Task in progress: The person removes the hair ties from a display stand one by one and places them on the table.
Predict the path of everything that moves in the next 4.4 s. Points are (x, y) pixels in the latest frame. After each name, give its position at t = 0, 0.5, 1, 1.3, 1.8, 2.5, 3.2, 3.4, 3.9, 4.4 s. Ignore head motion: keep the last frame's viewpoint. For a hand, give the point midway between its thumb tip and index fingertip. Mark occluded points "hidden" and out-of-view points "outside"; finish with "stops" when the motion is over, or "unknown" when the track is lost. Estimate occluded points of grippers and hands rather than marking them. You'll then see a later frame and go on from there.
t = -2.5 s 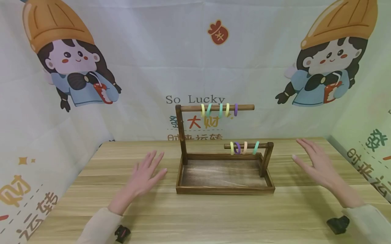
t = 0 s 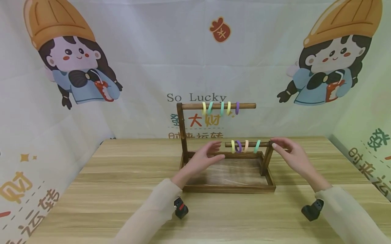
yellow hair tie: (233, 146) (233, 146) (233, 145) (233, 145) (229, 144) (219, 145) (207, 152) (204, 154) (197, 160) (189, 169)
left hand: (217, 146) (225, 143) (228, 143) (228, 143) (224, 143) (216, 144) (206, 149) (203, 151) (197, 158) (190, 167)

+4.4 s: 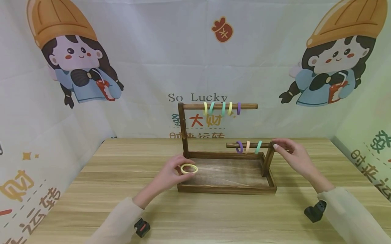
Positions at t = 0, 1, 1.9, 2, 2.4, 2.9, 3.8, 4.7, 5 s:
yellow hair tie: (189, 169) (176, 187) (162, 195) (161, 195) (154, 196) (151, 201) (149, 202) stops
left hand: (191, 167) (178, 185) (166, 193) (165, 193) (159, 193) (156, 198) (153, 195) (180, 183) (189, 182)

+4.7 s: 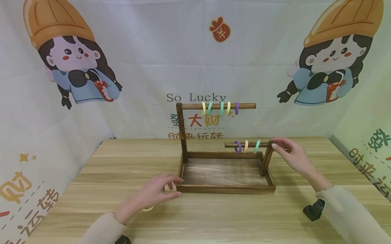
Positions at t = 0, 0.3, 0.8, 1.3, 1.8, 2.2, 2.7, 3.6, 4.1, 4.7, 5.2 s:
purple hair tie: (238, 146) (238, 146) (238, 146) (238, 146) (238, 146) (238, 146) (238, 146) (238, 146) (238, 146) (235, 144) (230, 142)
left hand: (179, 183) (188, 182) (200, 174) (205, 164) (210, 158) (215, 151) (222, 146) (232, 143) (234, 144) (231, 143) (226, 142)

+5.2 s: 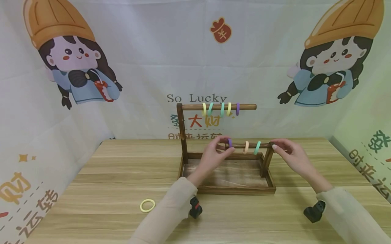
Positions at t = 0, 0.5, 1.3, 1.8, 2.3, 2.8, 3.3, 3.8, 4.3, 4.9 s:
purple hair tie: (230, 143) (222, 142) (215, 149) (214, 155) (209, 162) (205, 170) (198, 179) (191, 191) (180, 199) (172, 201)
left hand: (226, 142) (219, 141) (213, 146) (213, 153) (209, 160) (204, 168) (198, 176) (190, 186) (181, 194) (174, 198)

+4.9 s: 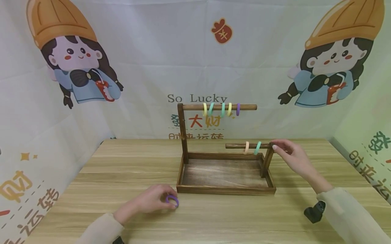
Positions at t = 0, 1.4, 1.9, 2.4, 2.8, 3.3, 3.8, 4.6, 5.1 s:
left hand: (174, 198) (193, 183) (201, 172) (207, 166) (210, 160) (215, 155) (220, 148) (234, 143) (240, 144)

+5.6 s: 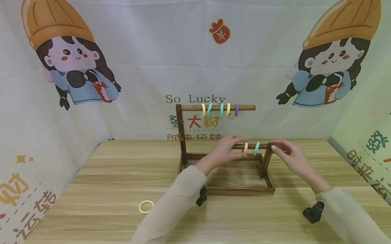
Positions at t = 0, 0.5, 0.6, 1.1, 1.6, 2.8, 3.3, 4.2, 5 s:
peach hair tie: (246, 147) (241, 148) (241, 148) (235, 147) (230, 147) (218, 149) (213, 155) (209, 169) (202, 185)
left hand: (240, 146) (236, 147) (235, 147) (230, 147) (226, 147) (214, 147) (210, 152) (207, 167) (201, 183)

